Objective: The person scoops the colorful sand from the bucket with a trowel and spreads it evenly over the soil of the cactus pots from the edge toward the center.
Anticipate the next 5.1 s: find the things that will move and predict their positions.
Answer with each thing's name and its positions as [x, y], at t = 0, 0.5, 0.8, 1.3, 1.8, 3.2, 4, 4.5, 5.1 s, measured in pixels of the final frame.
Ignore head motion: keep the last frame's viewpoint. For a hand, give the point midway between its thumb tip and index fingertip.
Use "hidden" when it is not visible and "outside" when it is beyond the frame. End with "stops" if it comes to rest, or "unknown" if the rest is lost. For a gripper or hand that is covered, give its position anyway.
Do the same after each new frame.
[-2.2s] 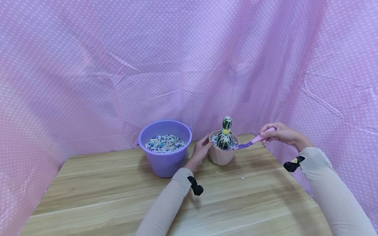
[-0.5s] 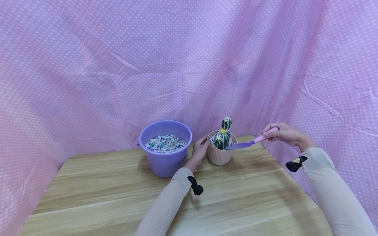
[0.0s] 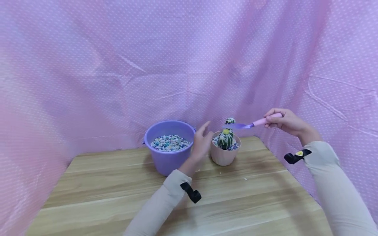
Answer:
purple trowel with pink handle: [252, 125] [201, 120] [189, 127] [184, 132] [181, 137] [181, 138] [177, 136] [179, 134] [183, 130]
left hand: [209, 126] [150, 125] [145, 133] stops
right hand: [267, 119] [209, 113] [187, 124] [184, 129] [181, 136] [183, 135] [185, 131] [190, 130] [193, 127]

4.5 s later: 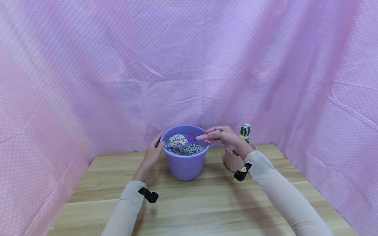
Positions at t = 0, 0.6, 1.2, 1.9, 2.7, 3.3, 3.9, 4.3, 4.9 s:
purple trowel with pink handle: [195, 139] [199, 135] [207, 129] [253, 128] [277, 149] [265, 155] stops
left hand: [162, 137] [161, 137] [161, 137] [172, 128] [228, 142] stops
right hand: [205, 135] [209, 132] [219, 125] [270, 123] [295, 144] [282, 149] stops

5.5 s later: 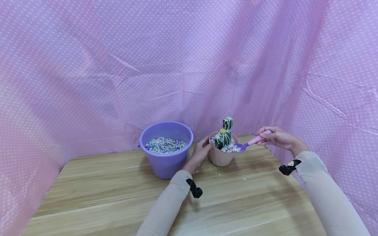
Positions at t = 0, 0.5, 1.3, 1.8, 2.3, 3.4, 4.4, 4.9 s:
right hand: [261, 137] [261, 134] [260, 131] [261, 132] [261, 132] [264, 132] stops

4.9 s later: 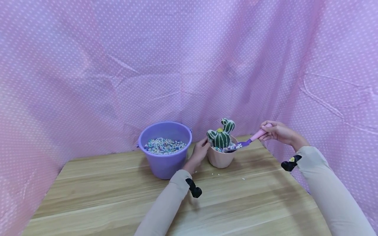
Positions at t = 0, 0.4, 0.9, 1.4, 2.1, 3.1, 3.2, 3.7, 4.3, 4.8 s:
purple trowel with pink handle: [250, 141] [252, 140] [252, 140] [252, 139] [251, 135] [251, 127] [251, 127] [250, 128] [254, 120] [252, 107]
right hand: [263, 129] [264, 129] [265, 128] [265, 128] [263, 121] [263, 113] [263, 114] [262, 115] [270, 111] [269, 101]

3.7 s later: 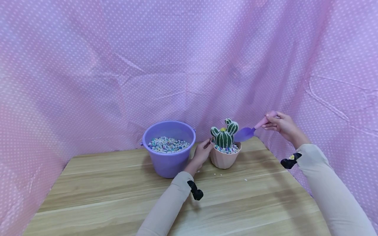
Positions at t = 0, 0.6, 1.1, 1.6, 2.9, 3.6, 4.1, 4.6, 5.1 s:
purple trowel with pink handle: [254, 129] [258, 121] [256, 109] [229, 105] [187, 133] [184, 137] stops
left hand: [210, 141] [210, 141] [208, 137] [180, 125] [142, 134] stops
right hand: [267, 117] [274, 113] [274, 103] [247, 97] [194, 121] [192, 124] stops

